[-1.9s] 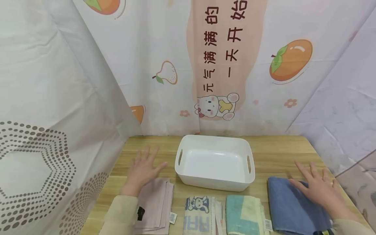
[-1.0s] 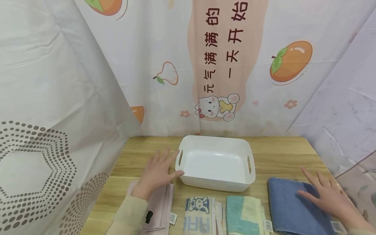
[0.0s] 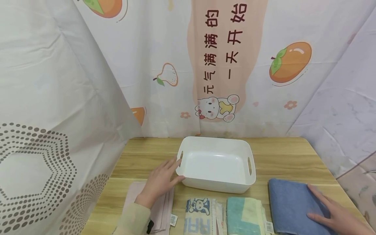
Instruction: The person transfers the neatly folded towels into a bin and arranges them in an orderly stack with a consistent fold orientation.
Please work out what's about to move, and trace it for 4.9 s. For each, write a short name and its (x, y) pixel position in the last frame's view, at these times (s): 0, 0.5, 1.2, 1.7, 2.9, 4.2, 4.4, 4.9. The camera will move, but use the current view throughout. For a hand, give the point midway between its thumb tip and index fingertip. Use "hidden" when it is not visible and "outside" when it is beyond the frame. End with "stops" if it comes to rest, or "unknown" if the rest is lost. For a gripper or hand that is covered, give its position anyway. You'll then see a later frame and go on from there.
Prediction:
folded blue towel: (298, 207) (298, 207) (298, 207) (298, 208) (297, 206) (298, 186) (298, 181) (296, 173)
right hand: (310, 200) (310, 203) (309, 206) (306, 207) (309, 200) (314, 175) (316, 172) (313, 165)

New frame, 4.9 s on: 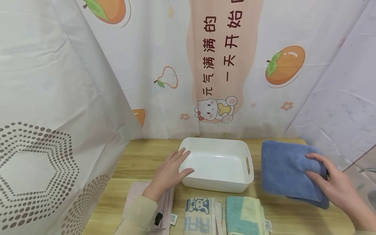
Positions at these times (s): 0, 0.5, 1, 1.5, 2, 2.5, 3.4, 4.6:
folded blue towel: (292, 171) (280, 162) (269, 158) (258, 157) (251, 157) (245, 158) (234, 158) (222, 152)
left hand: (190, 162) (198, 158) (206, 156) (213, 153) (221, 153) (225, 155) (219, 153) (210, 145)
right hand: (308, 163) (297, 154) (284, 151) (272, 150) (265, 151) (259, 152) (246, 150) (233, 142)

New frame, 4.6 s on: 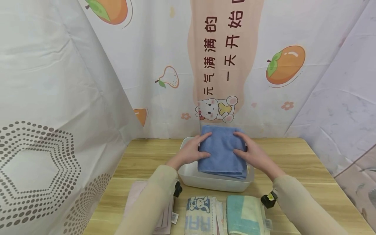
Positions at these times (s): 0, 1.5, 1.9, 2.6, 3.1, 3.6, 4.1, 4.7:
folded blue towel: (223, 151) (215, 155) (214, 157) (214, 160) (214, 162) stops
left hand: (211, 145) (205, 152) (204, 154) (204, 159) (203, 161) (205, 163) stops
right hand: (234, 142) (225, 147) (224, 149) (223, 155) (223, 159) (224, 163) stops

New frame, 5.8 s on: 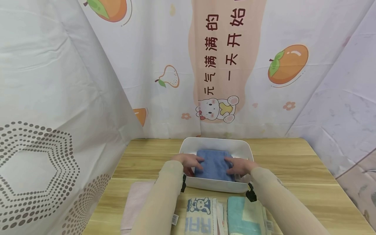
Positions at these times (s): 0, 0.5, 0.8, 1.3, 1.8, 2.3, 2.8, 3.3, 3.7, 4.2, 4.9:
left hand: (203, 166) (203, 166) (203, 166) (202, 162) (202, 161) (191, 159) (175, 162) (164, 167) (156, 169) (149, 174) (136, 178)
right hand: (225, 168) (225, 168) (226, 167) (229, 165) (233, 160) (239, 157) (246, 156) (250, 156) (252, 158) (252, 161) (252, 161)

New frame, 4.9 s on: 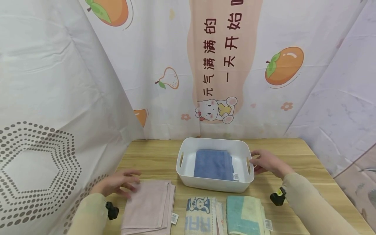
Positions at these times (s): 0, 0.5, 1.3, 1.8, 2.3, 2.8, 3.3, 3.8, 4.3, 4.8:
folded pink towel: (148, 208) (148, 208) (148, 208) (148, 208) (148, 208) (154, 202) (152, 200) (154, 199) (156, 197) (155, 194)
left hand: (136, 178) (130, 182) (131, 189) (131, 190) (132, 193) (133, 194) (133, 191) (133, 194) (134, 193) (133, 188)

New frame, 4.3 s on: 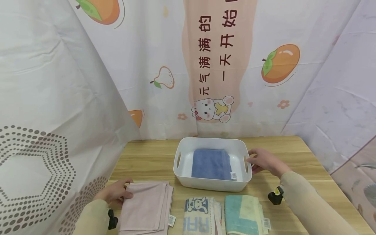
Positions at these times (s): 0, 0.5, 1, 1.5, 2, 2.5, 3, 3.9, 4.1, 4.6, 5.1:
folded pink towel: (146, 208) (145, 206) (144, 201) (145, 198) (148, 194) (157, 191) (166, 191) (178, 190) (180, 189) (182, 187) (183, 186)
left hand: (130, 195) (129, 190) (131, 181) (135, 176) (140, 173) (148, 172) (157, 172) (168, 171) (170, 170) stops
right hand: (247, 160) (247, 160) (247, 160) (247, 160) (248, 157) (242, 151) (224, 154) (204, 170) (201, 173) (198, 180) (200, 181)

